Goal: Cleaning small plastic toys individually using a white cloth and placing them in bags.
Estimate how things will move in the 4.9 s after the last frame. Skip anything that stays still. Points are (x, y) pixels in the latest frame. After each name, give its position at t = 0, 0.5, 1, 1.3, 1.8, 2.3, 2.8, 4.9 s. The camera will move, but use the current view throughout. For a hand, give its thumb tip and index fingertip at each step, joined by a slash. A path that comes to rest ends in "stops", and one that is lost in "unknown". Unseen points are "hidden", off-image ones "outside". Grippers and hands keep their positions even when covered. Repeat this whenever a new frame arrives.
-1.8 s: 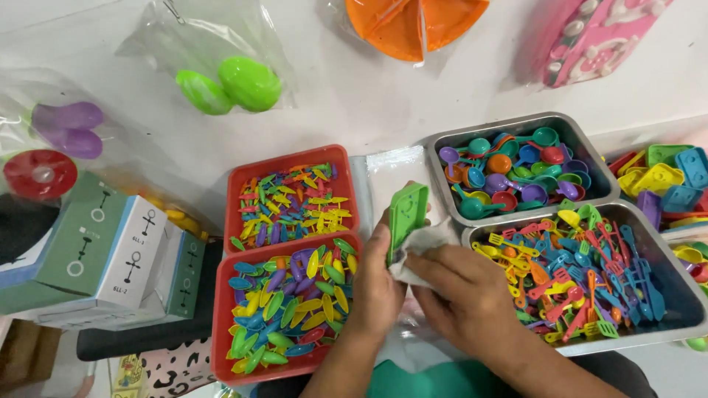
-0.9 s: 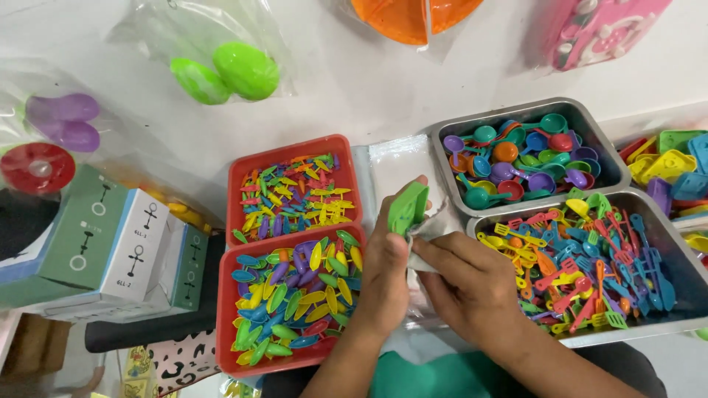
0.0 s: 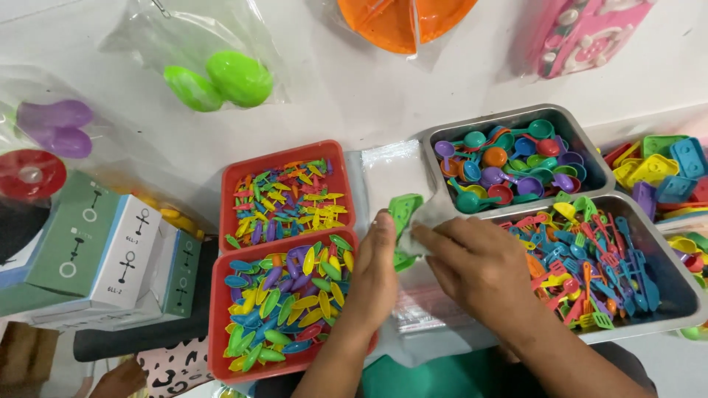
green toy stove: (403, 229) (406, 223) (394, 224) (406, 226) (418, 234) (414, 214) (393, 224) (393, 224)
white cloth: (429, 221) (423, 239) (439, 291) (428, 241) (449, 225) (523, 215) (492, 250) (391, 193)
left hand: (379, 222)/(391, 214) (373, 220)/(394, 216) (357, 217)/(399, 200) (380, 223)/(404, 218) (403, 224)/(412, 226) (449, 226)/(416, 188) (495, 264)/(474, 257) (354, 168)/(349, 139)
right hand: (434, 253)/(416, 232) (428, 269)/(417, 247) (433, 267)/(417, 249) (429, 262)/(419, 237) (446, 258)/(430, 236) (524, 192)/(521, 175) (499, 229)/(487, 223) (664, 258)/(668, 254)

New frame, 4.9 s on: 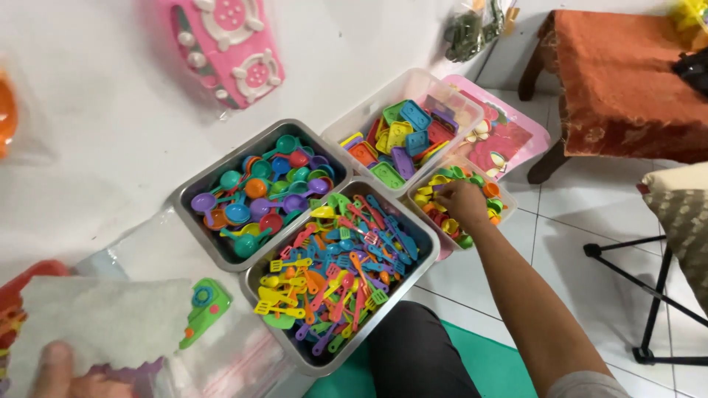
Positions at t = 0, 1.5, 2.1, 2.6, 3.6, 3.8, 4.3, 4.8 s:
white cloth: (105, 326) (99, 376) (122, 365) outside (81, 378) (91, 352) (87, 361) (109, 350)
small yellow toy pot: hidden (115, 384) (109, 370) (144, 352) (107, 371) (116, 358) (108, 360) (102, 368)
left hand: outside (87, 395)/(136, 357) (101, 388)/(147, 348) outside/(92, 386) outside/(106, 358) outside/(104, 344) outside/(106, 349) outside/(135, 390)
right hand: (439, 200)/(441, 195) outside/(92, 378) (133, 388)/(96, 350) (148, 395)/(120, 337) (120, 397)/(90, 346) (122, 393)/(100, 337) (125, 384)/(88, 336) (120, 387)/(84, 341)

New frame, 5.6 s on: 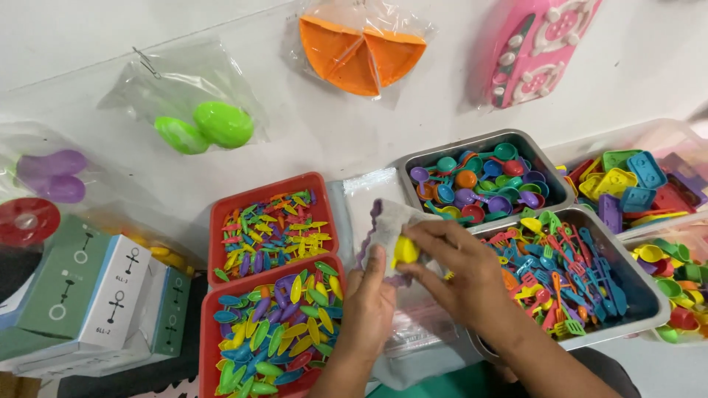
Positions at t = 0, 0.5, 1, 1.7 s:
white cloth: (389, 232) (391, 231) (393, 245) (408, 269)
small yellow toy pot: (405, 251) (410, 250) (425, 247) (417, 265)
left hand: (373, 253)/(398, 254) (372, 252)/(394, 257) (352, 260)/(378, 276) (398, 280)/(398, 251)
right hand: (406, 267)/(406, 229) (413, 272)/(417, 231) (413, 270)/(426, 231) (405, 299)/(403, 261)

